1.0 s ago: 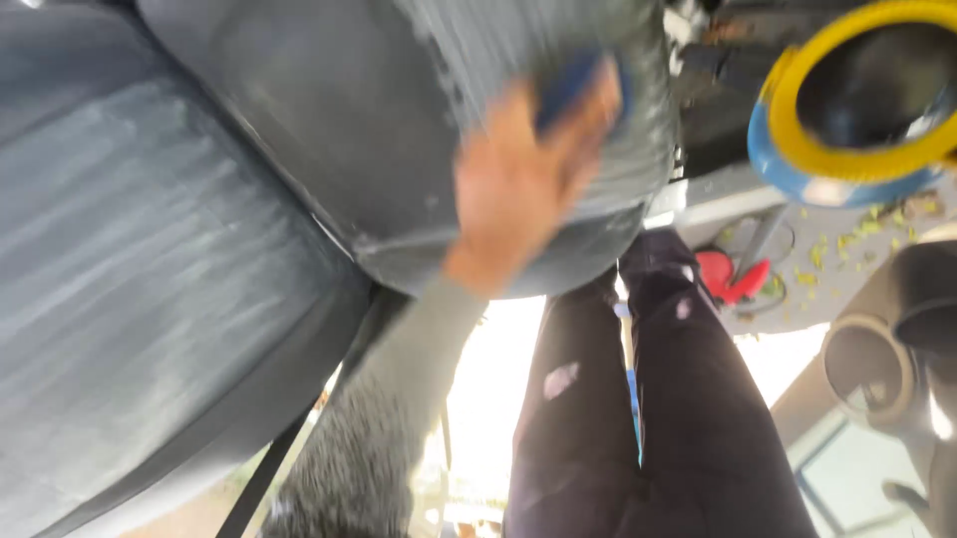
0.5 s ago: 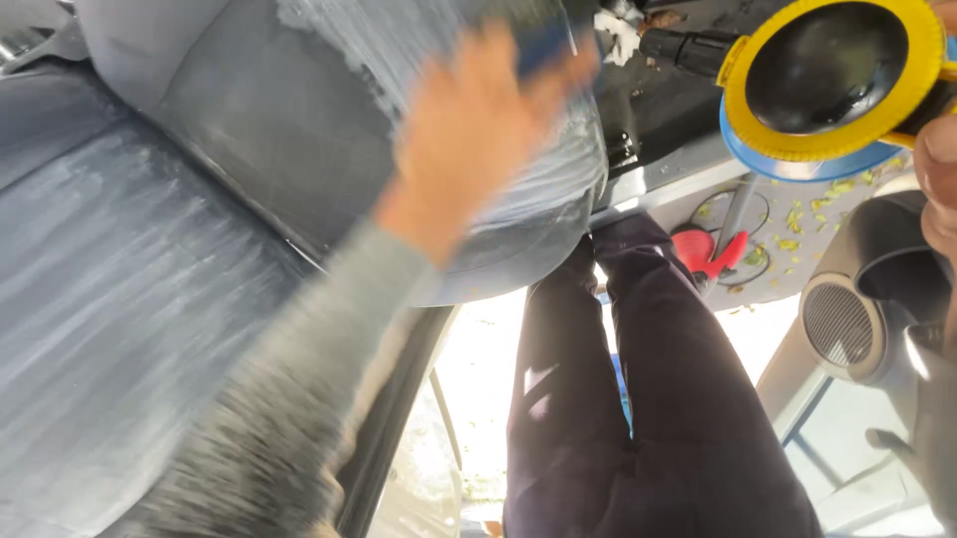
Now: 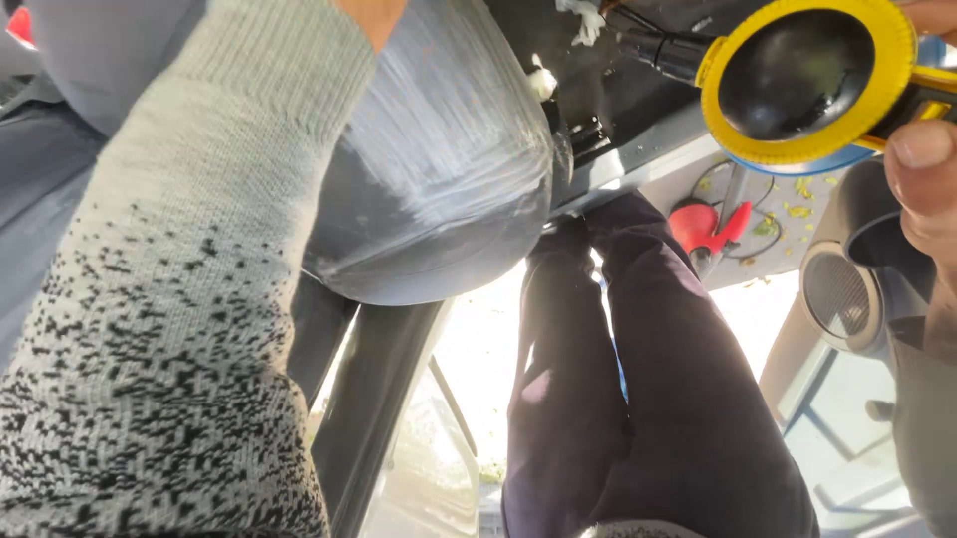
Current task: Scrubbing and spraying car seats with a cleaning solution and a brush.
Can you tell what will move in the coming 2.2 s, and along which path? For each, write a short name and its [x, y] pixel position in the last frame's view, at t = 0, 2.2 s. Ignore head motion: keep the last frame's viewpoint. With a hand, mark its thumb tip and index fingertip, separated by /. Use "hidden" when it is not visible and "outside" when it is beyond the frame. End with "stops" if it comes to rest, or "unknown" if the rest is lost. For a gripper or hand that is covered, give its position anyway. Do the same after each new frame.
left hand: [533, 80]/[507, 49] [537, 198]/[553, 171]

